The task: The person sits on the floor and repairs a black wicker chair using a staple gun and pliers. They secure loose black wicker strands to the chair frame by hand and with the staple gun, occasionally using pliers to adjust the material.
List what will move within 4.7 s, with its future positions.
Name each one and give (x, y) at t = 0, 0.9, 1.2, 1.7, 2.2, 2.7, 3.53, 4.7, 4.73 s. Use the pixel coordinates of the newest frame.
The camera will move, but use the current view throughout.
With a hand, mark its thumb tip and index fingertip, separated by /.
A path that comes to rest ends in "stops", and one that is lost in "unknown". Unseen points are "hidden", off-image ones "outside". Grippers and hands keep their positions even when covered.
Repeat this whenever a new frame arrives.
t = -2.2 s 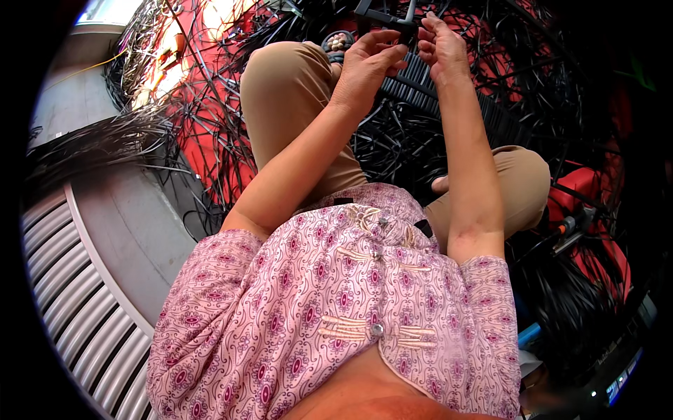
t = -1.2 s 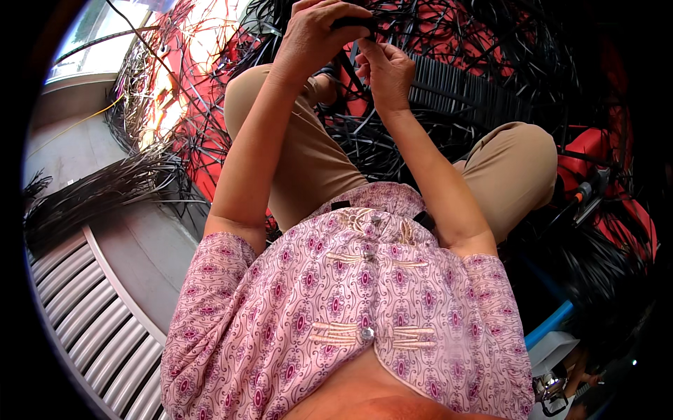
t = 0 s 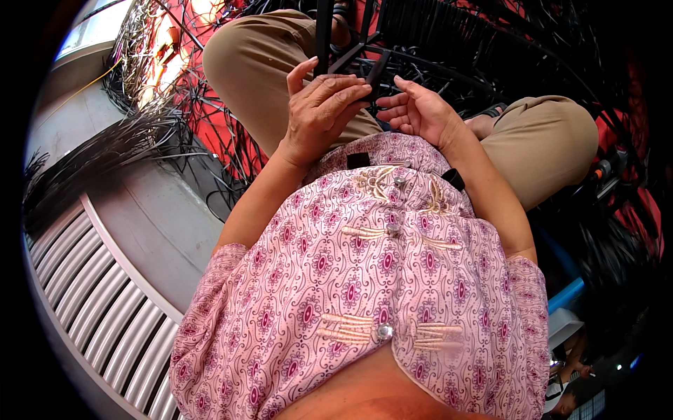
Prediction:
left hand: (363, 103)/(368, 89) (358, 137)/(364, 124) (360, 136)/(367, 124) (371, 112)/(377, 100) (369, 108)/(375, 96) (368, 108)/(375, 96) (368, 109)/(374, 97) (372, 109)/(378, 82) (373, 109)/(378, 81)
right hand: (397, 76)/(382, 103) (383, 66)/(371, 87) (380, 58)/(379, 67) (398, 41)/(385, 48) (383, 68)/(376, 86) (380, 76)/(379, 83) stops

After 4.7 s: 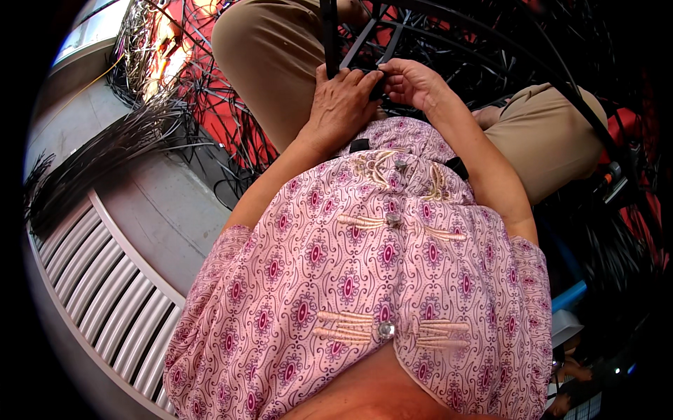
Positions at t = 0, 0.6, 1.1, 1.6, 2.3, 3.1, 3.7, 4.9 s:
black wicker chair frame: (473, 37) (474, 38) (476, 35) (478, 34) (477, 34) (478, 36) (479, 34) (513, 53)
left hand: (374, 102)/(380, 73) (375, 104)/(380, 72) (374, 104)/(381, 72) (373, 102)/(377, 73) (374, 103)/(377, 78) (373, 103)/(371, 82) (372, 103)/(376, 87) (352, 85)/(359, 66)
right hand: (381, 65)/(383, 71) (380, 65)/(382, 71) (390, 51)/(381, 74) (381, 62)/(383, 71) (381, 62)/(383, 70) (381, 62)/(383, 70) (381, 61)/(385, 70) (390, 44)/(390, 59)

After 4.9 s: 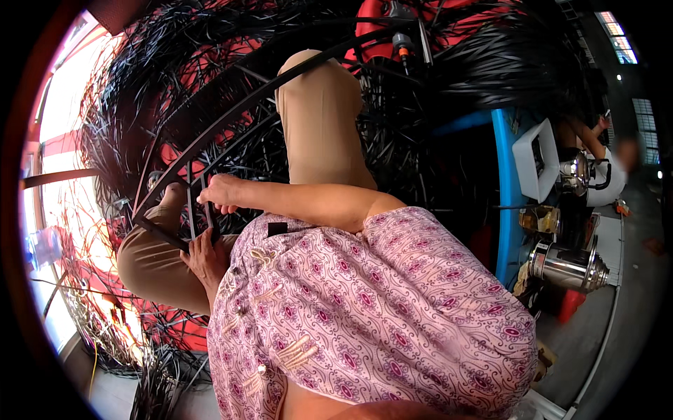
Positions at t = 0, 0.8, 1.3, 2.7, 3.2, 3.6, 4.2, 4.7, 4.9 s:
black wicker chair frame: (258, 105) (247, 131) (241, 143) (231, 114) (232, 125) (240, 126) stops
gray and red pneumatic staple gun: (403, 26) (403, 26) (412, 42) (219, 192) (216, 182) (218, 184) (213, 184) stops
left hand: (217, 242)/(207, 228) (223, 248)/(213, 233) (222, 260)/(212, 244) (241, 215)/(237, 205) (250, 222)/(245, 210) (251, 228)/(241, 218) stops
right hand: (200, 201)/(213, 205) (433, 31)/(427, 33) (414, 36)/(412, 36) (279, 173)/(275, 166) (275, 153)/(275, 150) (275, 159)/(273, 157) (270, 162)/(269, 159) (270, 161)/(272, 159) (270, 161)/(274, 158)

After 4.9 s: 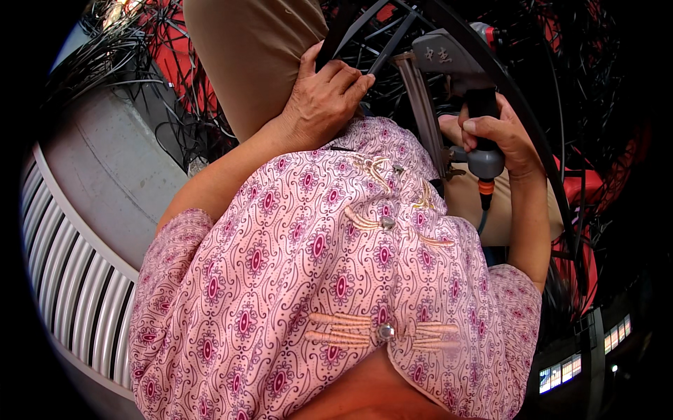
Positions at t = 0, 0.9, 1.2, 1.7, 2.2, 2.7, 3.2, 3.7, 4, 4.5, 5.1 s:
black wicker chair frame: (496, 63) (496, 65) (495, 65) (486, 67) (486, 68) stops
gray and red pneumatic staple gun: (463, 88) (457, 88) (456, 84) (455, 76) (457, 77) (459, 78) (452, 75) (453, 77) (451, 77) stops
left hand: (355, 94)/(373, 75) (354, 92)/(376, 77) (356, 92)/(374, 78) (354, 95)/(369, 84) (352, 101)/(371, 84) (351, 102)/(370, 83) (350, 97)/(369, 81) (344, 96)/(370, 73) stops
right hand: (469, 121)/(468, 116) (471, 128)/(465, 117) (476, 116)/(460, 100) (484, 91)/(472, 97) (480, 93)/(462, 96) (483, 95)/(467, 95) (471, 93)/(453, 94) (469, 93)/(461, 110) (464, 93)/(458, 111) (464, 97)/(457, 115) (475, 82)/(449, 81)

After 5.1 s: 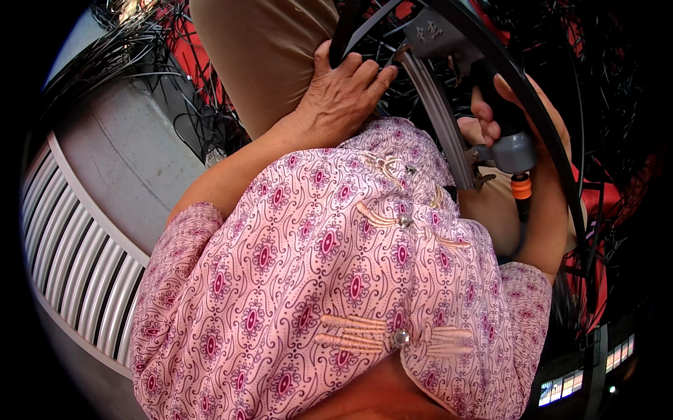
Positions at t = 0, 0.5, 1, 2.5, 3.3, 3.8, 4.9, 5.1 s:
gray and red pneumatic staple gun: (472, 66) (475, 62) (472, 64) (472, 73) (466, 73) (498, 86) hidden hidden
right hand: (501, 75)/(473, 74) (511, 64)/(473, 62) (515, 69)/(478, 69) (500, 73)/(468, 76) (493, 75)/(467, 82) (516, 77)/(493, 81) (610, 286)/(631, 253) unknown

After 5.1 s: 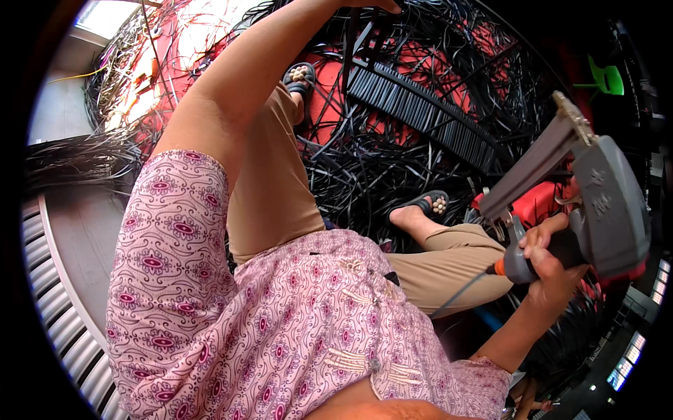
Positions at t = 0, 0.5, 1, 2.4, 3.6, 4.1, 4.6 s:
black wicker chair frame: (442, 79) (464, 72) (476, 62) (482, 64) (444, 78) (438, 73) (440, 79)
gray and red pneumatic staple gun: (578, 215) (603, 120) (452, 58) (445, 55) (623, 254) (552, 255) (547, 196)
left hand: (396, 13)/(391, 6) outside outside outside outside (324, 5)/outside (311, 23)/(301, 5)
right hand: (545, 235)/(554, 228) (564, 123)/(567, 121) (423, 66)/(428, 68) (415, 55)/(428, 56) (620, 242)/(618, 248) (553, 249)/(546, 251) (536, 199)/(541, 205)

